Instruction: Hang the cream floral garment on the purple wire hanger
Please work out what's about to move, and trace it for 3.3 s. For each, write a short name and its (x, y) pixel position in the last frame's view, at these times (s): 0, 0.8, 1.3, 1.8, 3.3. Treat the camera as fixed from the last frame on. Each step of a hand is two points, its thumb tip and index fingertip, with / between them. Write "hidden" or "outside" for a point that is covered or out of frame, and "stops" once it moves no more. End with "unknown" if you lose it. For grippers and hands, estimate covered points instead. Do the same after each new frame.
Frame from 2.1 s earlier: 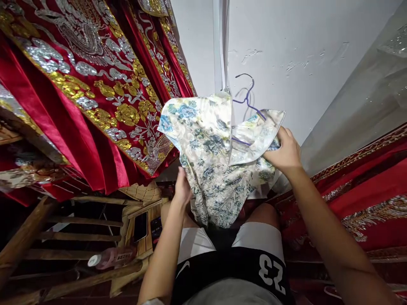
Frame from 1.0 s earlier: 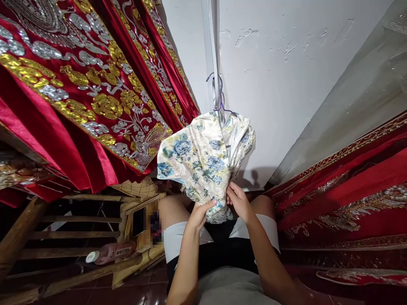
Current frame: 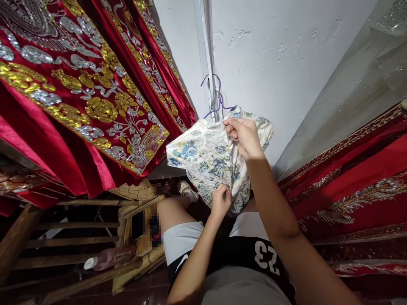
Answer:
cream floral garment: (216, 159) (207, 151) (237, 171) (229, 207) (209, 179)
left hand: (230, 192)/(229, 197) (148, 133)/(155, 135) (217, 177)/(218, 179) (230, 184)/(231, 178) (169, 176)/(171, 176)
right hand: (223, 118)/(224, 129) (220, 158)/(226, 165) (236, 185)/(244, 193) (227, 169)/(213, 189) (228, 145)/(231, 149)

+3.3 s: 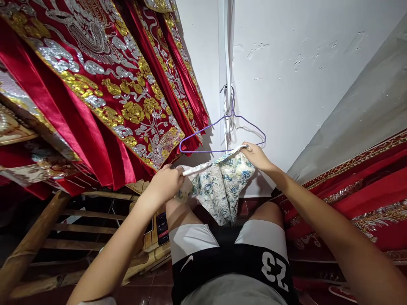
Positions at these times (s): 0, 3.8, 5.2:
cream floral garment: (219, 182) (217, 170) (227, 167)
left hand: (182, 176)/(183, 176) (211, 193)/(216, 192) (221, 159)/(223, 152)
right hand: (240, 150)/(243, 154) (227, 197)/(231, 211) (230, 140)/(228, 150)

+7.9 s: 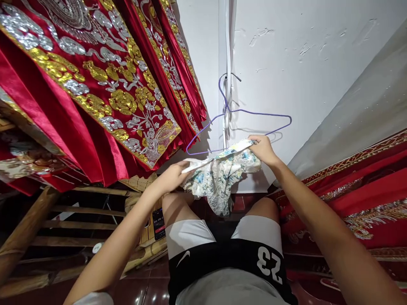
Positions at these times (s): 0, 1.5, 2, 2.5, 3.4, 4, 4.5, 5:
cream floral garment: (219, 176) (246, 165) (237, 162) (214, 185) (214, 161) (215, 163) (216, 163) (228, 158)
purple wire hanger: (232, 125) (224, 120) (226, 119) (185, 151) (229, 120) (232, 123) stops
left hand: (194, 170)/(195, 172) (187, 131)/(186, 143) (180, 141)/(183, 145) (186, 138)/(201, 149) (207, 173)/(205, 167) (231, 195)/(223, 182) (217, 188)/(201, 183) (232, 191)/(232, 198)

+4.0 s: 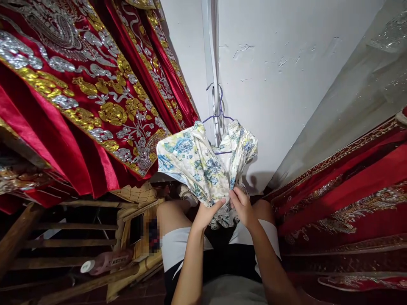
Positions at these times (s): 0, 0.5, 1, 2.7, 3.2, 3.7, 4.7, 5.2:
cream floral garment: (209, 168) (208, 167) (220, 162) (232, 173) (229, 202) (223, 189) (213, 175) (225, 174)
left hand: (225, 199)/(217, 186) (211, 193)/(195, 188) (226, 195)/(227, 201) (197, 166)/(199, 170) (232, 180)/(235, 170) (207, 201)/(195, 205) (194, 137)/(196, 136) (188, 131)/(190, 130)
right hand: (228, 192)/(232, 201) (231, 193)/(231, 203) (230, 158)/(229, 167) (231, 189)/(235, 199) (234, 171)/(222, 186) (237, 155)/(232, 140) (243, 162)/(240, 161) (267, 146)/(268, 134)

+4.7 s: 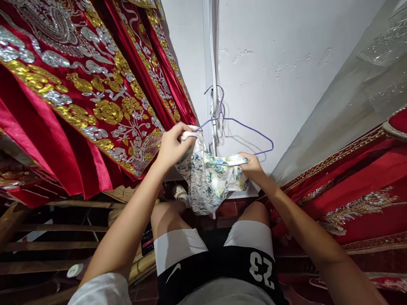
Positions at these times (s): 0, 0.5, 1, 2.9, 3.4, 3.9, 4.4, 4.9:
cream floral garment: (210, 176) (222, 176) (232, 170) (212, 176) (209, 174) (207, 172) (216, 165) (217, 165)
purple wire hanger: (226, 133) (223, 131) (219, 125) (215, 134) stops
left hand: (193, 138)/(194, 137) (187, 132)/(189, 131) (194, 129)/(185, 142) unknown
right hand: (240, 164)/(237, 163) (264, 149)/(265, 137) (260, 137)/(248, 145) (229, 193)/(233, 199) (222, 197)/(218, 202) (223, 197)/(224, 208) (223, 188)/(224, 197) (216, 141)/(216, 145)

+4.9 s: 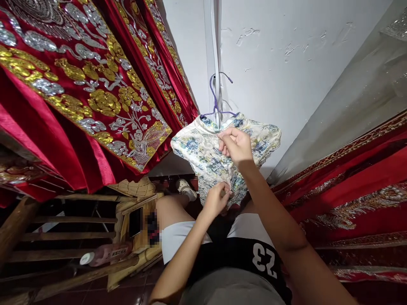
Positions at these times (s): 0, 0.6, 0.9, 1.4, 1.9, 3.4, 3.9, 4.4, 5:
cream floral garment: (219, 159) (215, 157) (214, 159) (224, 179) (228, 206) (220, 176) (230, 159) (221, 166) (217, 175)
purple wire hanger: (217, 118) (217, 118) (217, 118) (217, 118) (217, 118) (227, 129) (218, 116) (218, 120) (179, 141)
left hand: (230, 191)/(230, 192) (175, 120)/(180, 126) (157, 159)/(160, 154) (190, 182)/(193, 187) (226, 188)/(227, 173) (192, 138)/(192, 130) unknown
right hand: (218, 134)/(219, 138) (222, 154)/(226, 159) (227, 179)/(229, 184) (230, 193)/(232, 199) (231, 198)/(224, 197) (254, 154)/(246, 137) (283, 111)/(274, 126) (292, 126)/(264, 136) (279, 142)/(230, 156)

